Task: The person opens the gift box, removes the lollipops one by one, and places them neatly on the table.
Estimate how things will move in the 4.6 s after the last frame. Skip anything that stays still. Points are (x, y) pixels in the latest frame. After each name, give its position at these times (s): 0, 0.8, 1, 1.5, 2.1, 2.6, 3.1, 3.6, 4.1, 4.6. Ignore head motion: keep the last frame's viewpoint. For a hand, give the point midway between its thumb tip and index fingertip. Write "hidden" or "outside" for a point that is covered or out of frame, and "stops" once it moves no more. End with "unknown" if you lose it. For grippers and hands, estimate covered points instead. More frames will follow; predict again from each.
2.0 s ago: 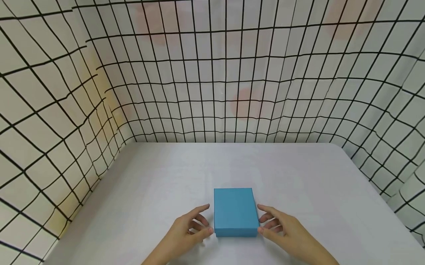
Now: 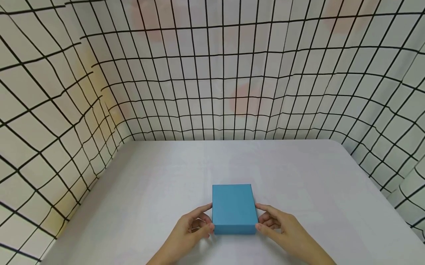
blue square box lid: (234, 206) (234, 204) (234, 202) (233, 202) (221, 197) (194, 198) (178, 202) (163, 204) (158, 203) (159, 207)
left hand: (217, 214) (217, 212) (216, 211) (215, 210) (200, 207) (173, 207) (153, 206) (144, 209) stops
right hand: (258, 213) (258, 211) (258, 211) (257, 210) (248, 207) (223, 206) (207, 212) (195, 216) (187, 218) (182, 221)

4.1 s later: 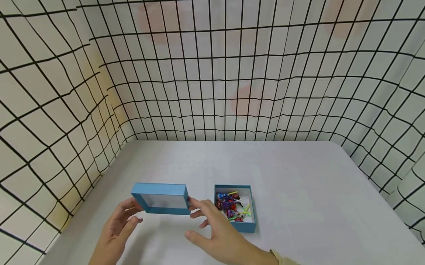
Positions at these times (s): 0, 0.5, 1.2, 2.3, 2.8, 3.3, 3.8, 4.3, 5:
blue square box lid: (161, 199) (162, 203) (167, 206) stops
left hand: (144, 205) (145, 206) (153, 208) (154, 209) (163, 205) (188, 205) (209, 208) (217, 208) (219, 210)
right hand: (189, 213) (184, 216) (184, 218) (185, 222) (193, 223) (219, 204) (242, 187) (243, 191) (238, 194)

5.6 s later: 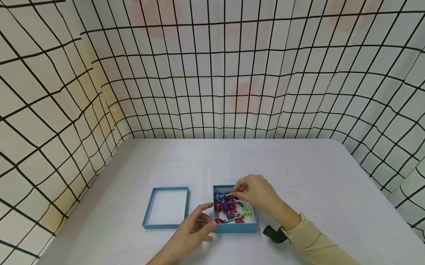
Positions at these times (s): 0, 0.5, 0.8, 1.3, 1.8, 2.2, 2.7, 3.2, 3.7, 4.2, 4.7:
blue lollipop with yellow stick: (224, 196) (224, 195) (224, 194) (237, 190) (259, 185) (267, 183) (274, 186) (277, 187) stops
right hand: (237, 194) (236, 192) (238, 190) (255, 186) (278, 181) (285, 181) (291, 183) stops

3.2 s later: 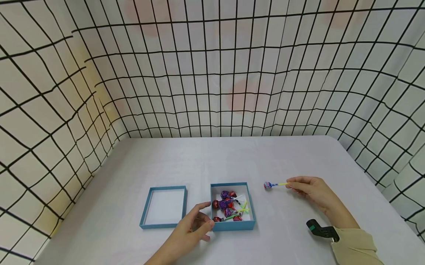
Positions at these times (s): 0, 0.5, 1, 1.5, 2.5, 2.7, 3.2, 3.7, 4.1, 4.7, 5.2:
right hand: (288, 182) (288, 183) (288, 183) (288, 183) (278, 178) (270, 178) (252, 183) (244, 187) (242, 189) (240, 191) (241, 195)

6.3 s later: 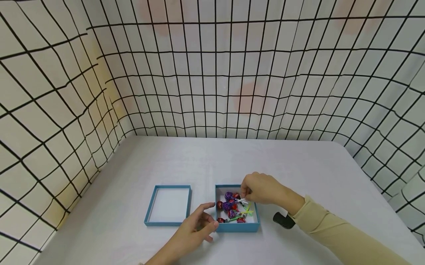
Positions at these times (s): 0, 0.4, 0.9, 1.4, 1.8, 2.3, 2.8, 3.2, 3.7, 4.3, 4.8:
purple lollipop with white stick: (232, 204) (232, 203) (233, 201) (241, 193) (252, 188) (264, 187) (276, 190) (282, 195) (281, 198) stops
right hand: (247, 200) (247, 198) (249, 195) (257, 190) (268, 186) (279, 186) (291, 190) (297, 195) (296, 198) stops

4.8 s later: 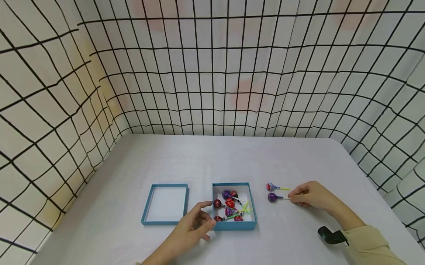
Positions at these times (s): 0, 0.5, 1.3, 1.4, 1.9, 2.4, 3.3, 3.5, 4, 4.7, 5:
right hand: (292, 198) (291, 198) (294, 195) (295, 193) (283, 184) (263, 182) (243, 195) (241, 197) stops

